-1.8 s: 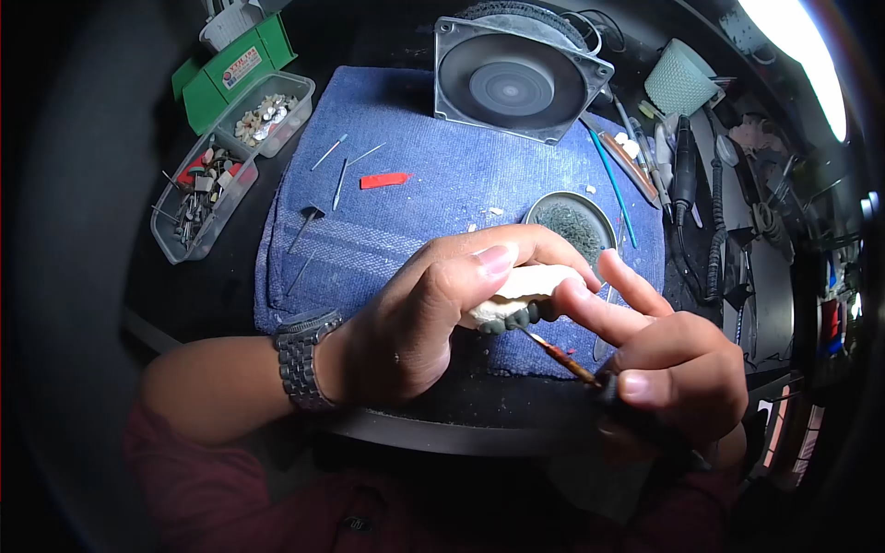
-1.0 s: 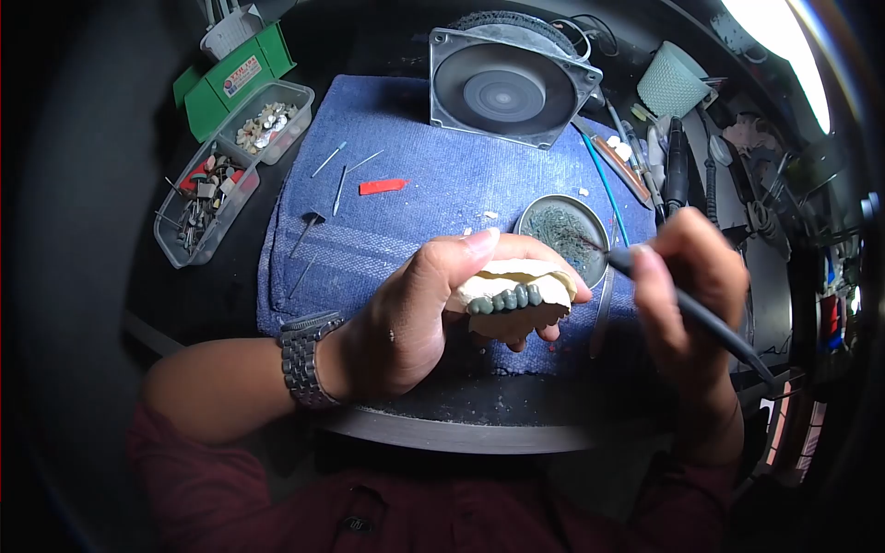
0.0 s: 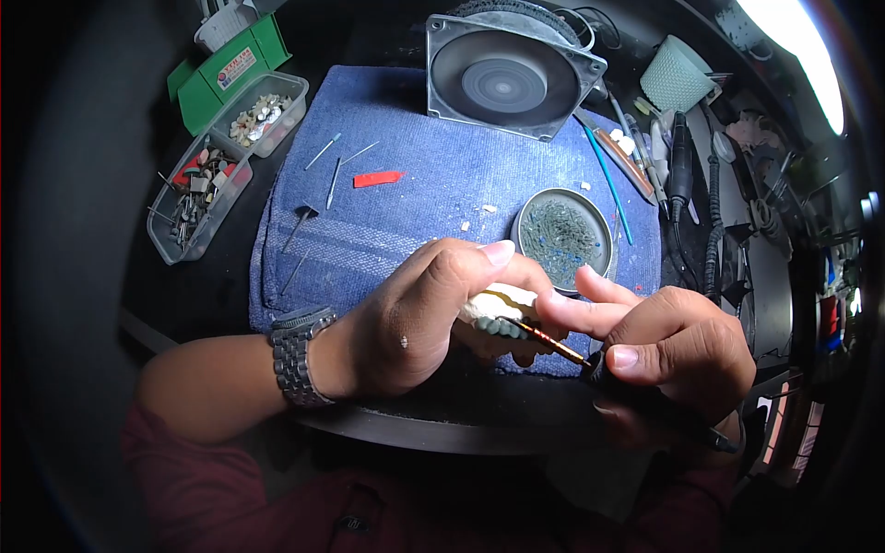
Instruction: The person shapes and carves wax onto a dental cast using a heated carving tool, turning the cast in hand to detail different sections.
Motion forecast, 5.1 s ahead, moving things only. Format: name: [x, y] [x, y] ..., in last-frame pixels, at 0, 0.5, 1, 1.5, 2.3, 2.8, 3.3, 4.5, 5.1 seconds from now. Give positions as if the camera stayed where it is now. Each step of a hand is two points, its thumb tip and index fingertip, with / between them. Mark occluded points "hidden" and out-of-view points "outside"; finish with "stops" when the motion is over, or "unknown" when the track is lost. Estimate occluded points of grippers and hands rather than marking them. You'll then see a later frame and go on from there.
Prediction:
cream dental cast with dark wax teeth: [501, 314] [499, 313] [500, 313] [515, 325] [510, 310] [469, 235] [482, 227] [516, 231] [512, 231]
black-handled electric wax carving tool: [615, 379] [612, 378] [611, 379] [675, 284] [669, 266] [643, 277] [695, 231] [663, 365] [652, 364]
left hand: [489, 256]/[541, 304] [484, 252]/[543, 307] [499, 258]/[540, 308] [507, 260]/[550, 324] [493, 223]/[552, 320] [405, 146]/[524, 209] [409, 140]/[531, 184] [541, 336]/[502, 135] [542, 333]/[504, 141]
right hand: [588, 409]/[611, 360] [583, 404]/[605, 363] [581, 398]/[607, 365] [670, 267]/[675, 247] [640, 251]/[660, 231] [609, 250]/[627, 249] [682, 234]/[683, 187] [624, 397]/[679, 331] [608, 385]/[671, 325]

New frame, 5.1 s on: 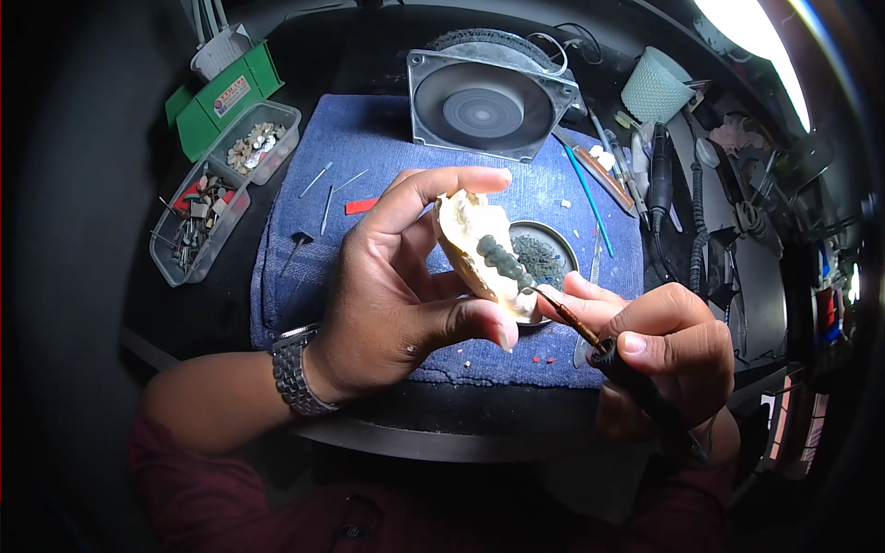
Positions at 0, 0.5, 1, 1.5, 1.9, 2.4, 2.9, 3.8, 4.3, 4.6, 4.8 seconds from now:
cream dental cast with dark wax teeth: [484, 254] [484, 254] [484, 253] [468, 243] [468, 252] [479, 249] [476, 251] [476, 251] [476, 251] hidden hidden
black-handled electric wax carving tool: [617, 368] [616, 367] [615, 366] [636, 303] [622, 317] [632, 361] [616, 361] stops
left hand: [507, 342]/[479, 170] [508, 342]/[479, 169] [511, 341]/[477, 169] [527, 343]/[466, 147] [520, 368]/[482, 151] [522, 334]/[478, 162] [522, 340]/[479, 163] unknown
right hand: [580, 389]/[629, 331] [572, 392]/[621, 334] [574, 393]/[624, 334] [601, 275]/[621, 277] [588, 284]/[608, 297] [604, 385]/[647, 328] [586, 379]/[619, 331] [591, 380]/[623, 336] [584, 383]/[615, 337] stops

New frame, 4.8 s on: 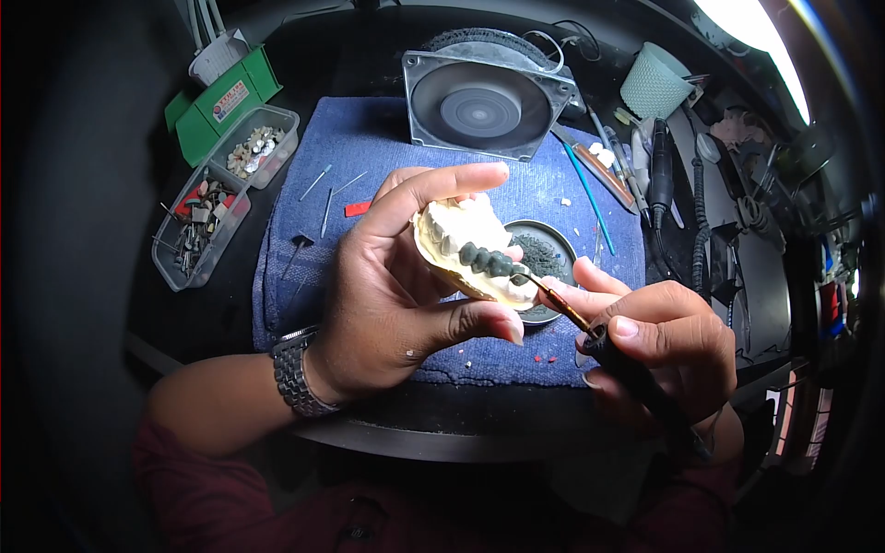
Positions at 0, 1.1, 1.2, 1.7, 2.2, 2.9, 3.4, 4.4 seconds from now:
cream dental cast with dark wax teeth: hidden [474, 224] [471, 219] [465, 277] [479, 311] stops
black-handled electric wax carving tool: [613, 357] [618, 317] [622, 315] [624, 339] [584, 386] [580, 384] [579, 384] [583, 390]
right hand: [580, 380]/[609, 331] [576, 292]/[597, 297] [581, 286]/[602, 287] [594, 384]/[638, 304] [569, 412]/[586, 374] [563, 413]/[579, 372] [565, 416]/[577, 374] [566, 419]/[583, 385]

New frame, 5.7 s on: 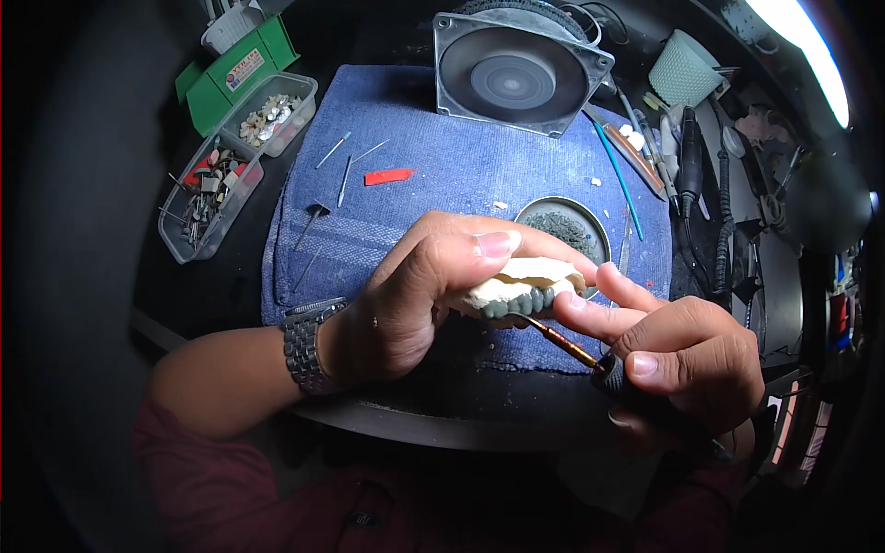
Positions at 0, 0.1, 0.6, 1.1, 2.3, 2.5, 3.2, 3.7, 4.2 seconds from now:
cream dental cast with dark wax teeth: [519, 289] [520, 289] [520, 290] [521, 288] [525, 329] [516, 327] [556, 343] [495, 205] [441, 136]
black-handled electric wax carving tool: [622, 382] [622, 379] [622, 382] [620, 383] [679, 265] [687, 253] [672, 283] [707, 276] [689, 240]
left hand: [497, 242]/[579, 284] [497, 242]/[578, 282] [500, 240]/[580, 284] [494, 233]/[572, 275] [527, 359]/[575, 295] [506, 383]/[530, 281] [529, 368]/[535, 286] [400, 139]/[535, 155] [329, 96]/[480, 93]
right hand: [598, 424]/[629, 374] [596, 424]/[628, 373] [598, 422]/[627, 374] [597, 421]/[623, 371] [685, 320]/[643, 219] [639, 384]/[622, 259] [580, 380]/[604, 295] [737, 318]/[659, 192] [687, 234]/[679, 188]

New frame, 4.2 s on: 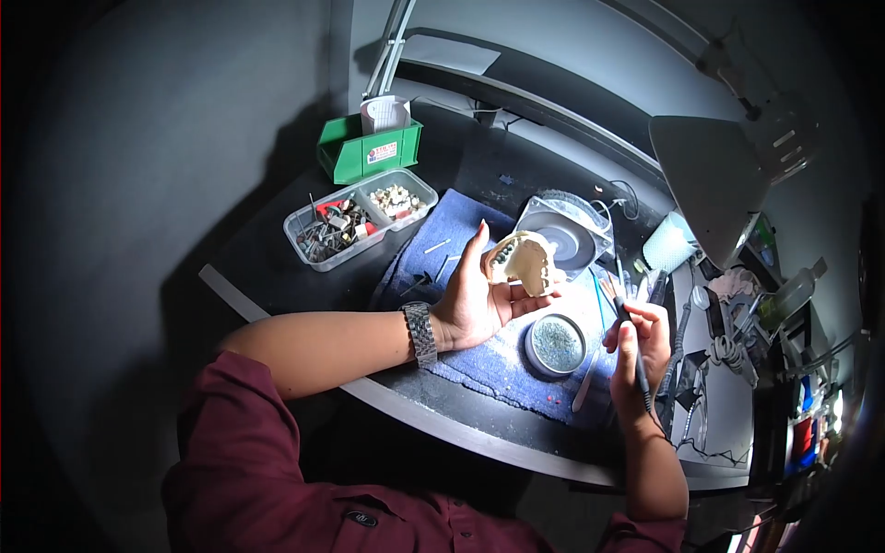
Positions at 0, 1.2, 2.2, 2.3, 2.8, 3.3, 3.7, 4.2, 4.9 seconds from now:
cream dental cast with dark wax teeth: [523, 263] [529, 291] [528, 311] [528, 311] [527, 314] [537, 316] [544, 326] stops
black-handled electric wax carving tool: [628, 332] [628, 321] [628, 349] [625, 350] [614, 353] [630, 335] [615, 353] [598, 362] [593, 364]
left hand: [480, 222]/[544, 247] [497, 242]/[560, 266] [511, 254]/[568, 302] [512, 254]/[568, 305] [511, 256]/[565, 314] [524, 263]/[570, 306] [538, 274]/[568, 322] [545, 292]/[569, 332] [545, 294]/[566, 335]
right hand: [625, 326]/[627, 308] [623, 328]/[637, 305] [612, 329]/[622, 341] [611, 331]/[620, 343] [601, 338]/[608, 345] [629, 343]/[635, 323] [591, 377]/[616, 336] [576, 383]/[599, 345] [572, 387]/[594, 345]

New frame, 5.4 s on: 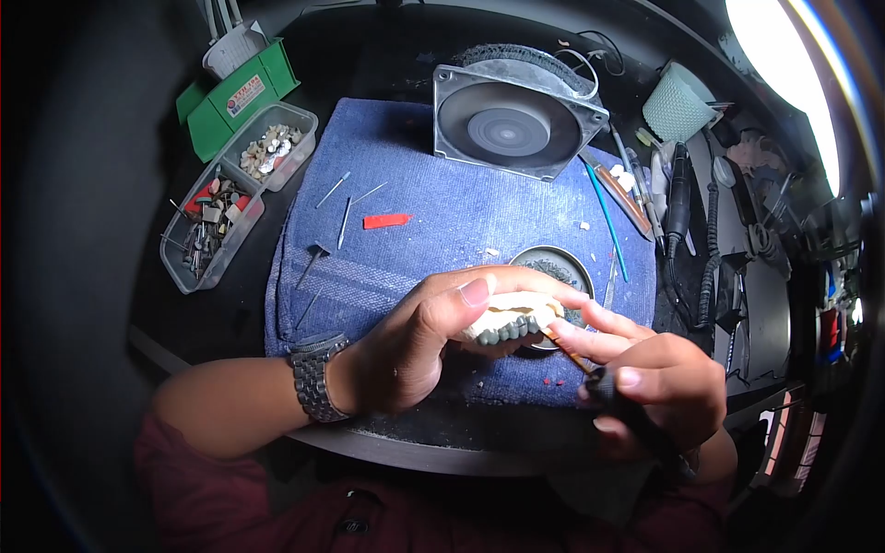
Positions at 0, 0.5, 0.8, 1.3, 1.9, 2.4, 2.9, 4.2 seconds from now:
cream dental cast with dark wax teeth: [507, 321] [467, 307] [480, 306] [496, 314] [502, 347] stops
black-handled electric wax carving tool: [611, 395] [654, 310] [636, 335] [637, 339] [603, 412] stops
left hand: [475, 264]/[558, 299] [406, 195]/[514, 284] [424, 201]/[526, 284] [437, 204]/[532, 297] [469, 245]/[525, 358] unknown
right hand: [583, 415]/[629, 368] [636, 323]/[655, 287] [599, 359]/[640, 308] [600, 371]/[645, 316] [586, 435]/[608, 403] [577, 436]/[597, 408] stops

